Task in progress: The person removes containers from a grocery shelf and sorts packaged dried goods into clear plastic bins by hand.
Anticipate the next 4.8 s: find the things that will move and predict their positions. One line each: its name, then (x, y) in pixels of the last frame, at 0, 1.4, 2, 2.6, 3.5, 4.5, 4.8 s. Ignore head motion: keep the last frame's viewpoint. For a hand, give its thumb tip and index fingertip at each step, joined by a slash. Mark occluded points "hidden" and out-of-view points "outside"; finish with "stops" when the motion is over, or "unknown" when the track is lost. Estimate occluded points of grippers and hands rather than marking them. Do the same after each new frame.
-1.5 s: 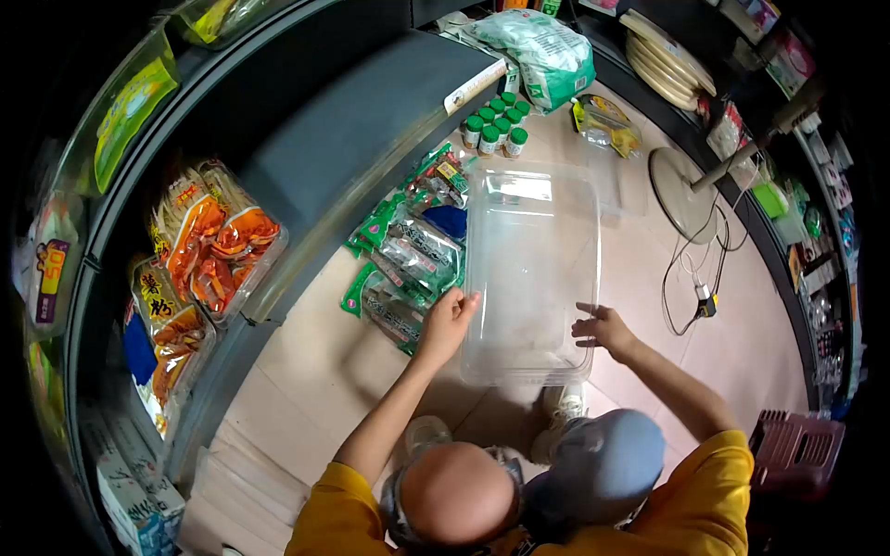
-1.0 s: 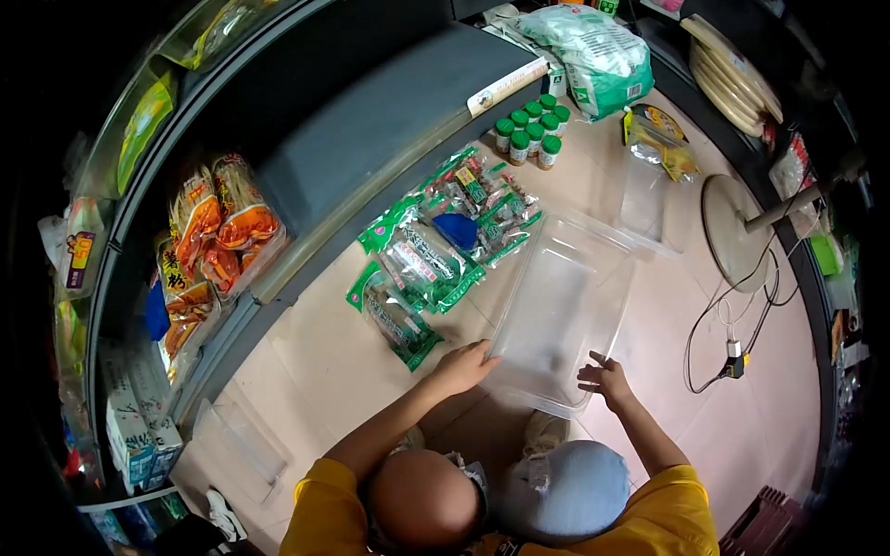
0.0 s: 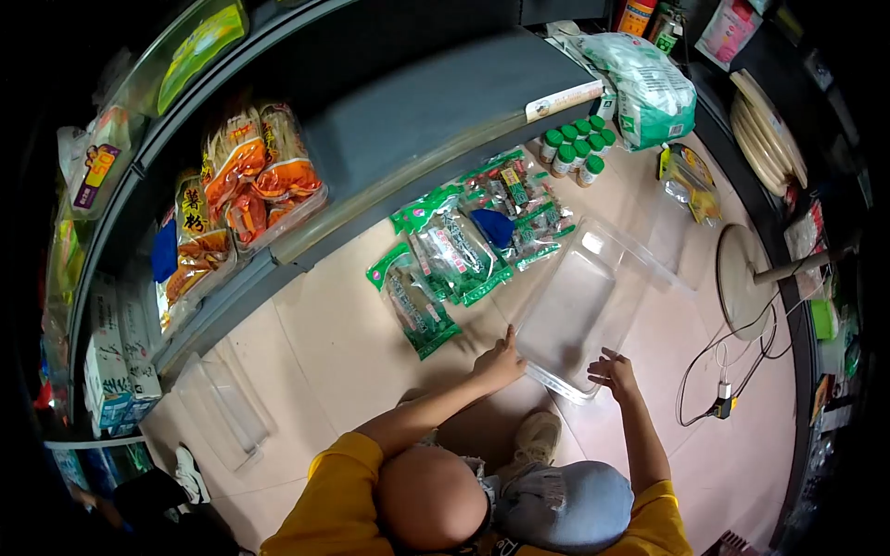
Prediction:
green cinnamon bark packet: (413, 300) (408, 300) (416, 307) (412, 288) (518, 277) (543, 183) (485, 174)
left hand: (524, 362)/(507, 325) (404, 331)/(397, 327) (403, 330)/(403, 330) (377, 316)/(389, 314) (467, 294)/(471, 289) (546, 273)/(520, 219) (519, 273)/(501, 222)
right hand: (602, 363)/(605, 350) (431, 307)/(443, 301) (418, 324)/(431, 309) (424, 304)/(437, 294) (546, 331)/(556, 309) (557, 264)/(588, 242) (519, 313)/(560, 253)

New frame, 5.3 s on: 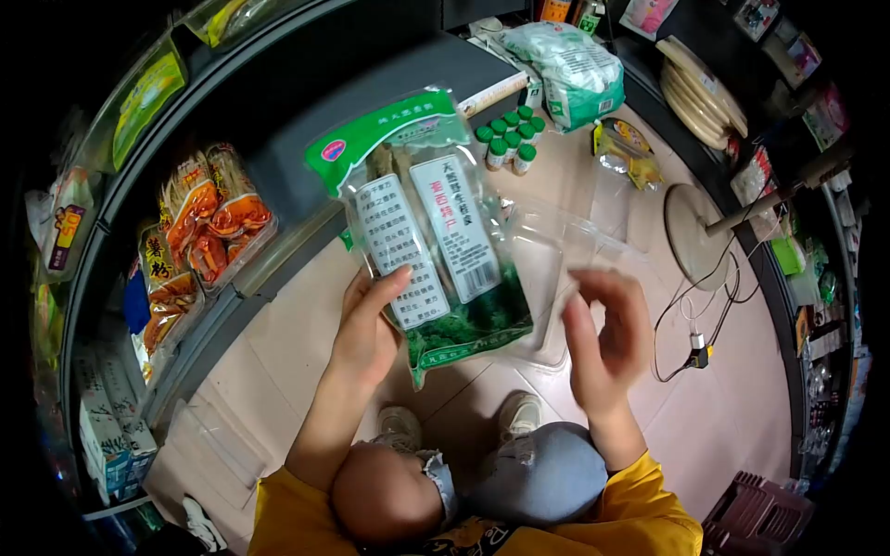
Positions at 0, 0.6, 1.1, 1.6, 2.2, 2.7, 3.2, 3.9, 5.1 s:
green cinnamon bark packet: (421, 236) (440, 222) (440, 213) (461, 217) (483, 228) (477, 231) (482, 228) (487, 230) (490, 230)
left hand: (401, 273)/(406, 248) (428, 286)/(425, 242) (448, 271)/(430, 236) (454, 275)/(433, 229) (417, 260)/(411, 239) (431, 269)/(432, 271) (433, 271)/(430, 277) (439, 268)/(435, 275) (448, 267)/(443, 270)
right hand: (559, 302)/(584, 268) (525, 272)/(526, 262) (484, 298)/(490, 269) (458, 287)/(485, 235) (520, 285)/(516, 244) (518, 291)/(510, 247) (523, 295)/(510, 245) (528, 292)/(515, 242) (533, 287)/(518, 243)

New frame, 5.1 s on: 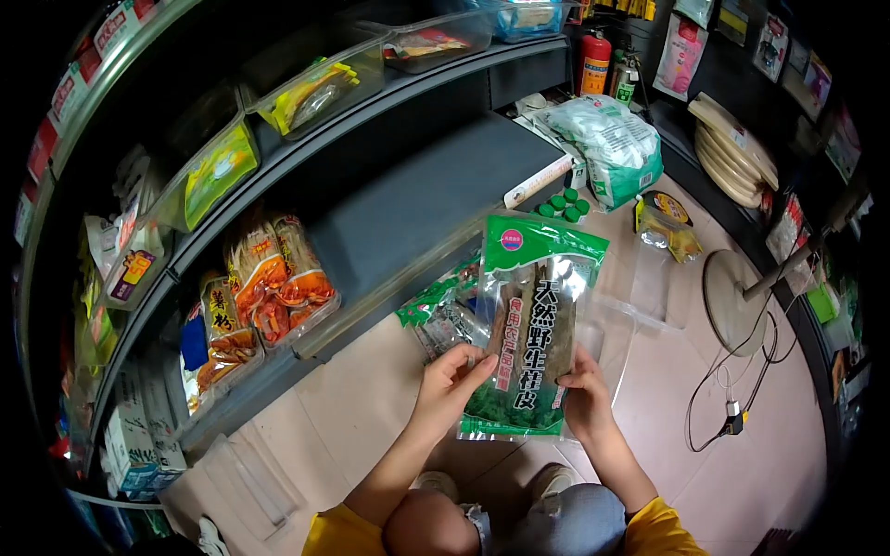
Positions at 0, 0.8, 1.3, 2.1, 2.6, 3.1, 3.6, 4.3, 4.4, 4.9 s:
green cinnamon bark packet: (533, 327) (518, 321) (581, 344) (567, 366) stops
left hand: (494, 362)/(490, 364) (489, 349)/(486, 353) (564, 354)/(559, 358) (567, 382)/(537, 366) (571, 401)/(563, 384) (486, 358)/(483, 354) (443, 360)/(442, 362) (454, 357)/(454, 359) (454, 356)/(454, 358) (455, 344)/(456, 342)
right hand: (565, 380)/(555, 341) (551, 369)/(553, 341) (605, 380)/(607, 365) (583, 378)/(585, 379) (577, 384)/(588, 377) (509, 348)/(512, 331) (481, 336)/(490, 323) (482, 344)/(487, 330) (483, 346)/(485, 332) (498, 319)/(497, 326)

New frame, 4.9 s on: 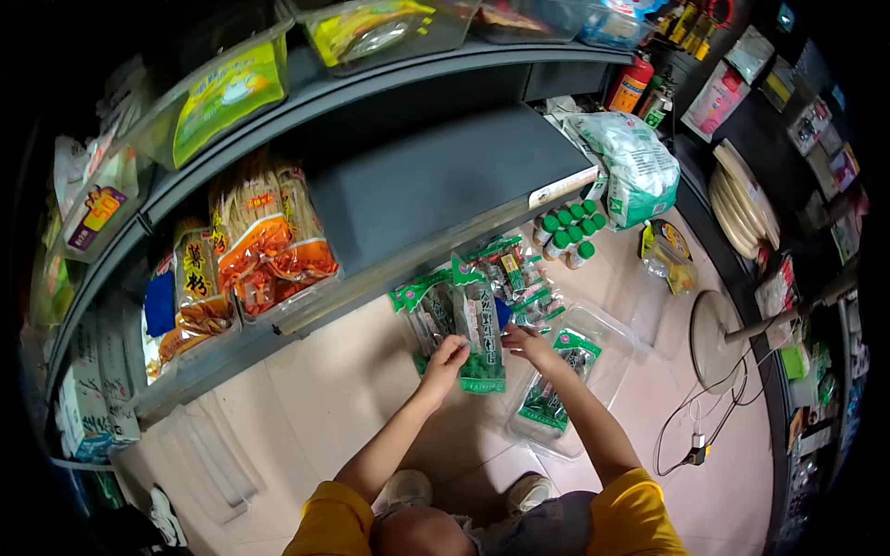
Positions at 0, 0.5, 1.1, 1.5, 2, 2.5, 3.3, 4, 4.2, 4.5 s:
green cinnamon bark packet: (478, 327) (544, 352) (540, 356) (535, 353) (548, 348) (551, 346) (540, 346) (520, 361) (522, 361) (527, 364)
left hand: (469, 347)/(469, 345) (503, 379)/(506, 376) (485, 382)/(491, 379) (487, 379)/(492, 377) (509, 386)/(504, 358) (530, 401)/(528, 369) (529, 394)/(515, 353) (490, 364)/(495, 358) (494, 365)/(497, 355) (499, 367)/(503, 361)
right hand: (511, 325)/(505, 330) (587, 358)/(575, 351) (580, 371)/(571, 362) (573, 370)/(568, 367) (571, 370)/(570, 364) (566, 376)/(564, 369) (554, 391)/(559, 377) (579, 375)/(588, 353) (577, 370)/(582, 355) (576, 368)/(574, 364)

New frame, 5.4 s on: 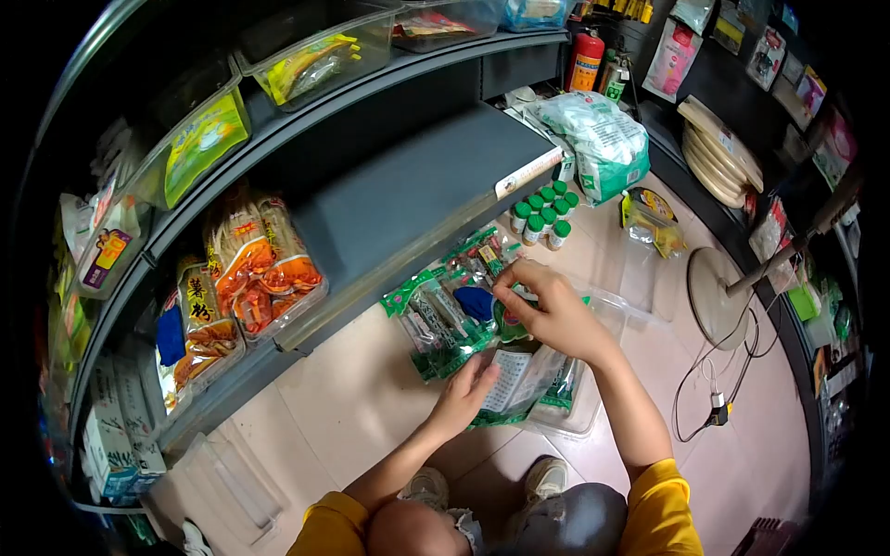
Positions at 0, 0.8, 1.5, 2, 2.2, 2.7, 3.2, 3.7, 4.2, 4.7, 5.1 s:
green cinnamon bark packet: (515, 364) (492, 344) (467, 331) (455, 326) (456, 325) (458, 324) (466, 306) (510, 336) (522, 342) (531, 355) (524, 350)
left hand: (491, 368)/(493, 356) (452, 341)/(469, 339) (427, 326)/(446, 325) (414, 322)/(432, 319) (411, 323)/(430, 320) (410, 326)/(432, 323) (420, 312)/(442, 303) (463, 342)/(477, 339) (468, 348)/(478, 345) (481, 358)/(485, 350) (479, 352)/(490, 349)
right hand: (503, 294)/(509, 292) (562, 304)/(567, 296) (522, 389)/(524, 381) (513, 402)/(502, 393) (500, 410)/(489, 408) (498, 406)/(489, 413) (549, 374)/(539, 362) (568, 311)/(561, 312) (583, 306)/(576, 306) (585, 298)/(585, 300) (576, 310)/(569, 300)

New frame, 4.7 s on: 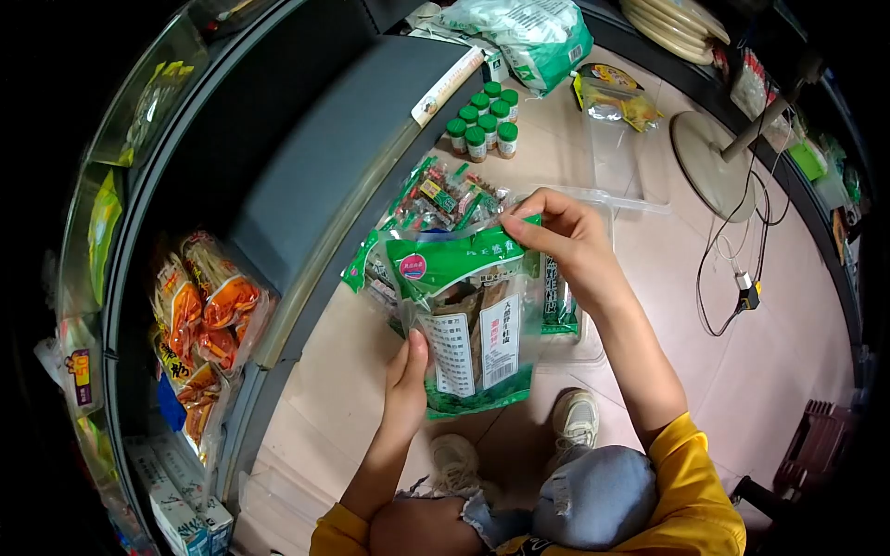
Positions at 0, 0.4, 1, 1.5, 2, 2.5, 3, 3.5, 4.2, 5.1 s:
green cinnamon bark packet: (467, 320) (458, 314) (442, 308) (466, 300) (435, 305) (490, 316) (560, 281) (549, 277) stops
left hand: (415, 335)/(428, 317) (410, 329)/(432, 315) (385, 320)/(410, 308) (449, 331)/(443, 303) (413, 316)/(432, 307) (472, 311)/(481, 309) (561, 303)/(532, 284) (530, 318)/(529, 321) (408, 299)/(374, 288) (386, 308)/(372, 307)
right hand: (514, 224)/(516, 227) (508, 245)/(501, 229) (494, 325)/(497, 324) (474, 338)/(478, 329) (490, 327)/(497, 293) (526, 345)/(530, 322) (576, 294)/(585, 287) (561, 281)/(578, 265) (493, 248)/(488, 199) (421, 280)/(428, 264)

